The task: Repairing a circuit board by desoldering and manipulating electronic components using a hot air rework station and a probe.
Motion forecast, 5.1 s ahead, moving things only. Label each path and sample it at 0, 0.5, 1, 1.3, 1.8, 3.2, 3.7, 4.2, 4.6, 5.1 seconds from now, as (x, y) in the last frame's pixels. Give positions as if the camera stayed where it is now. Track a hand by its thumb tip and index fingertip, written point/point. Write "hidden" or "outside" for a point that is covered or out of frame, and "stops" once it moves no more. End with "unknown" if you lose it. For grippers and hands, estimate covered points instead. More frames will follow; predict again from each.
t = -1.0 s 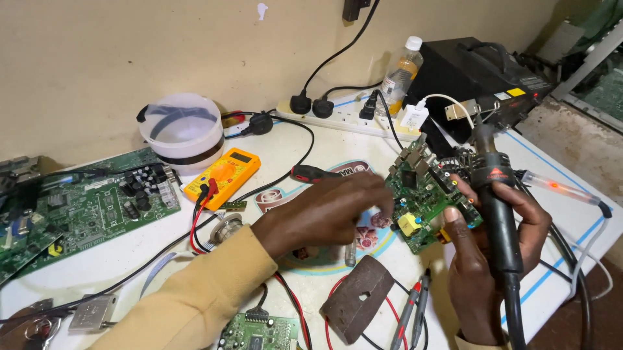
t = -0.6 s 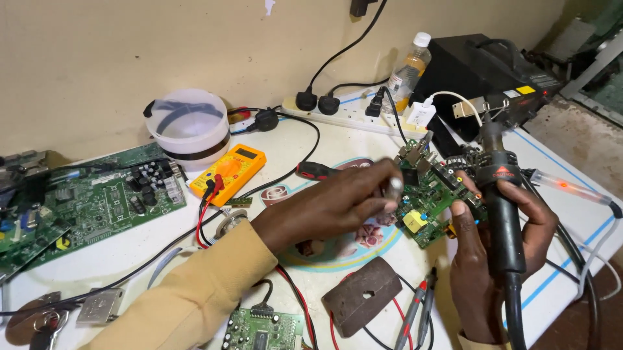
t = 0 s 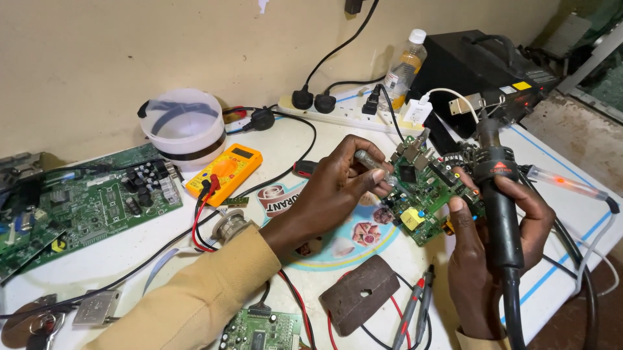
small green circuit board: (428, 192) (427, 191) (427, 192) (426, 191) (424, 190) (405, 218) (407, 215) (402, 209) stops
black hot air gun handpiece: (498, 194) (498, 195) (499, 195) (499, 195) (498, 193) (562, 103) (516, 103) stops
metal tweezers: (375, 167) (375, 170) (382, 174) (375, 164) (340, 192) (345, 251) (345, 251) hidden hidden hidden
brown block with a hole: (359, 294) (359, 294) (359, 294) (359, 294) (359, 294) (359, 294) (359, 294) (359, 294) (371, 281) (330, 293)
left hand: (381, 172)/(380, 161) (380, 173)/(380, 163) (388, 175)/(390, 163) (382, 162)/(386, 143) (353, 194)/(347, 179) (363, 232)/(373, 221) (363, 231)/(373, 217) (351, 220)/(363, 206) (368, 309)/(367, 266) (350, 295)/(345, 268)
right hand: (456, 198)/(503, 187) (455, 199)/(503, 185) (455, 199)/(503, 186) (456, 199)/(504, 186) (456, 200)/(502, 185) (619, 101)/(584, 99) (529, 127)/(515, 97) (593, 185)/(553, 174) (619, 261)/outside (423, 287)/(422, 272)

